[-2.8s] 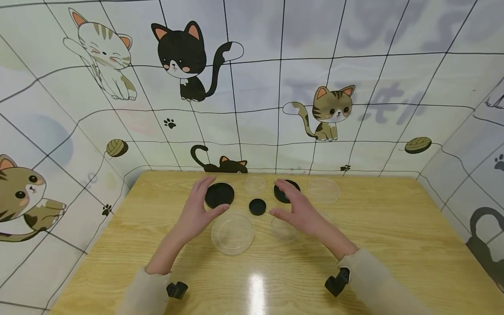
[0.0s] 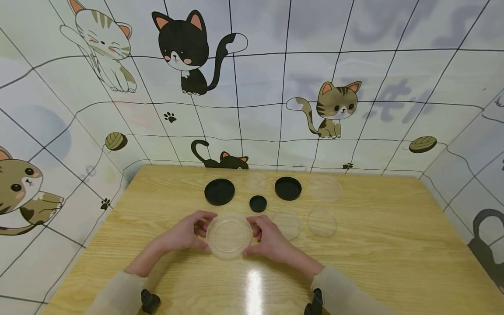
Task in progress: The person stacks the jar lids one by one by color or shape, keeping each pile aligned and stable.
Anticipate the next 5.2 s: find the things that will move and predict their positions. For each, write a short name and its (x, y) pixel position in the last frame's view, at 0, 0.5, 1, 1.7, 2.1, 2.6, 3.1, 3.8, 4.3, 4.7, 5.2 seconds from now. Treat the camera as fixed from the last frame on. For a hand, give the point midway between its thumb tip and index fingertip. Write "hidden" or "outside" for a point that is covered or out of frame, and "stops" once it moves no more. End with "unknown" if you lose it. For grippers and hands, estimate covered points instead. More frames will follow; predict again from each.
large clear plastic lid: (229, 235) (239, 242) (249, 252) (253, 254) (252, 253) (253, 253) (265, 257) stops
left hand: (216, 233) (225, 238) (234, 250) (238, 252) (238, 250) (236, 247) (236, 228) (244, 197) (254, 193) (267, 190) (290, 185)
right hand: (248, 236) (258, 243) (269, 255) (272, 256) (272, 255) (272, 255) (279, 232) (273, 198) (278, 195) (296, 193) (318, 190)

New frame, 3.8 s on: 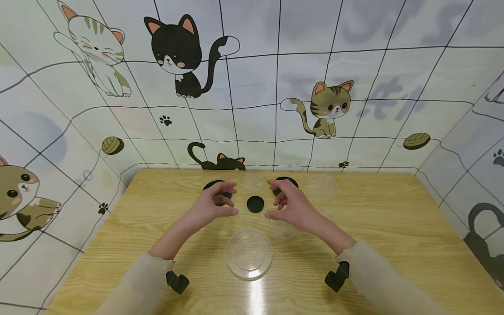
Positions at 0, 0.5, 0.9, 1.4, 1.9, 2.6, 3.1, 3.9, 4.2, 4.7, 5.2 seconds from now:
left hand: (240, 198) (250, 193) (263, 191) (285, 185) (303, 183) (315, 183) (314, 182) (322, 189) (322, 192) (322, 191) (315, 189)
right hand: (269, 198) (274, 194) (292, 192) (314, 189) (331, 184) (339, 186) (337, 187) (341, 192) (341, 193) (342, 193) (337, 191)

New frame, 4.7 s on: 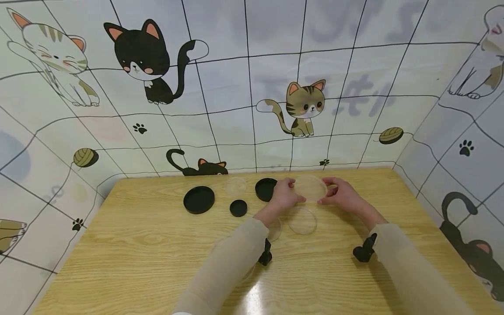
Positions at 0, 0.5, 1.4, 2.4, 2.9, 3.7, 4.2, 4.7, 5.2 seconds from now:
medium clear plastic lid: (310, 189) (303, 188) (263, 201) (227, 248) (224, 254) (227, 258) stops
left hand: (304, 190) (296, 188) (255, 203) (219, 252) (216, 261) (219, 264) (218, 257) (243, 222) (257, 217)
right hand: (323, 191) (318, 189) (279, 202) (244, 246) (241, 253) (244, 256) (244, 251) (276, 225) (282, 229)

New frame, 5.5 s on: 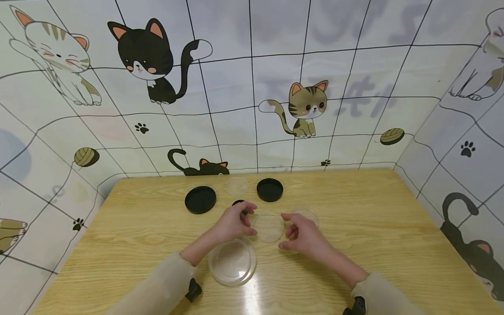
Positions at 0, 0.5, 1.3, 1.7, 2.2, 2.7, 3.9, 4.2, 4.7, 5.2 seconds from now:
small frosted plastic lid: (269, 227) (268, 227) (266, 226) (256, 232) (236, 248) (226, 257) (227, 259) stops
left hand: (260, 220) (261, 221) (259, 223) (248, 233) (228, 250) (219, 261) (222, 263) (227, 253) (272, 230) (297, 216)
right hand: (283, 231) (281, 231) (279, 227) (269, 233) (249, 247) (239, 257) (239, 260) (242, 251) (283, 230) (316, 217)

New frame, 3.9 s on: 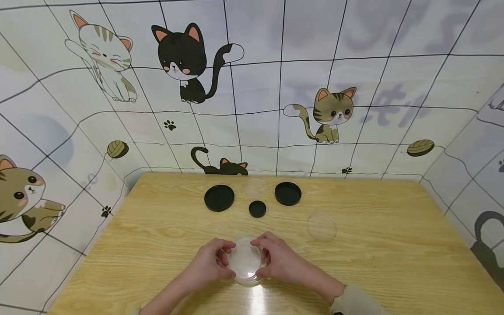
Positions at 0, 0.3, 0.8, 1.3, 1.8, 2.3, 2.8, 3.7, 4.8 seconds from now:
small clear plastic lid: (321, 227) (321, 227) (321, 227) (321, 227) (321, 227) (322, 227) (322, 227) (323, 229) (294, 232)
left hand: (239, 262) (245, 252) (292, 233) (316, 220) (316, 218) (315, 222) (317, 224) (318, 228) (287, 231)
right hand: (256, 260) (261, 252) (303, 234) (336, 223) (339, 225) (336, 228) (335, 229) (336, 231) (307, 233)

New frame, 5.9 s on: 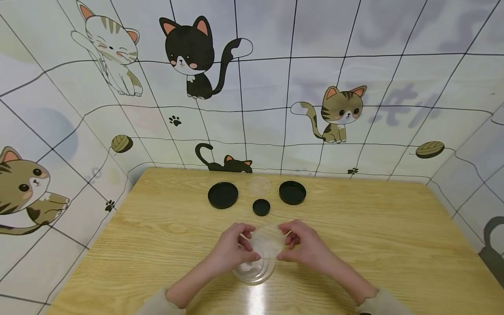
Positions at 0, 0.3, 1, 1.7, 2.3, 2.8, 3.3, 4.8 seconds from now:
small clear plastic lid: (268, 242) (264, 245) (264, 247) (263, 249) (257, 249) (249, 252) (244, 254) (245, 256)
left hand: (261, 244) (258, 247) (258, 251) (258, 252) (251, 253) (242, 257) (238, 259) (238, 259)
right hand: (281, 243) (277, 245) (276, 249) (276, 250) (269, 251) (261, 254) (257, 257) (256, 258)

